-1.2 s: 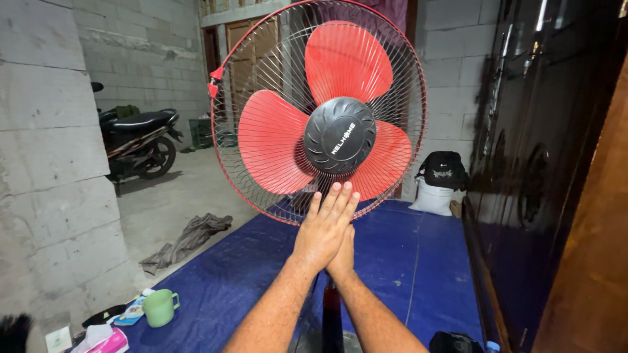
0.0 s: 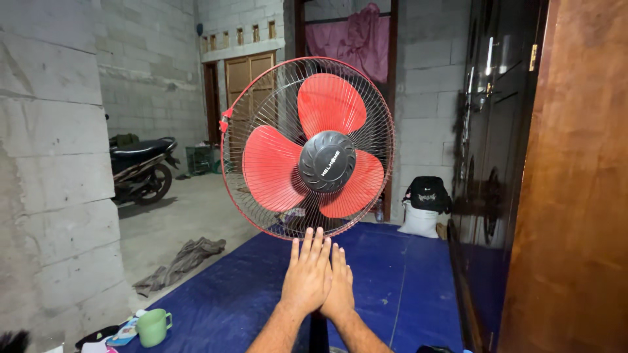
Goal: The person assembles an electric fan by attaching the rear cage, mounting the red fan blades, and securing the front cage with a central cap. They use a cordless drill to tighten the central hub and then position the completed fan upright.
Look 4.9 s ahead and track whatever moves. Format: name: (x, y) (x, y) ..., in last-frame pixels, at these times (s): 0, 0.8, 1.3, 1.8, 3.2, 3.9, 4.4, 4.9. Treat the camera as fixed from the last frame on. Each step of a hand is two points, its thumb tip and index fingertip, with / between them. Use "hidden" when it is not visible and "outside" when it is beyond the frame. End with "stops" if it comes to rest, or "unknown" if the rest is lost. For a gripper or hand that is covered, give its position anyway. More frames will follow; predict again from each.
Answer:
left hand: (330, 271)/(327, 238) (337, 319)/(326, 280) (325, 336)/(313, 300) stops
right hand: (308, 280)/(326, 247) (316, 316)/(331, 280) (324, 337)/(334, 293) (324, 342)/(335, 298) (323, 341)/(334, 297) stops

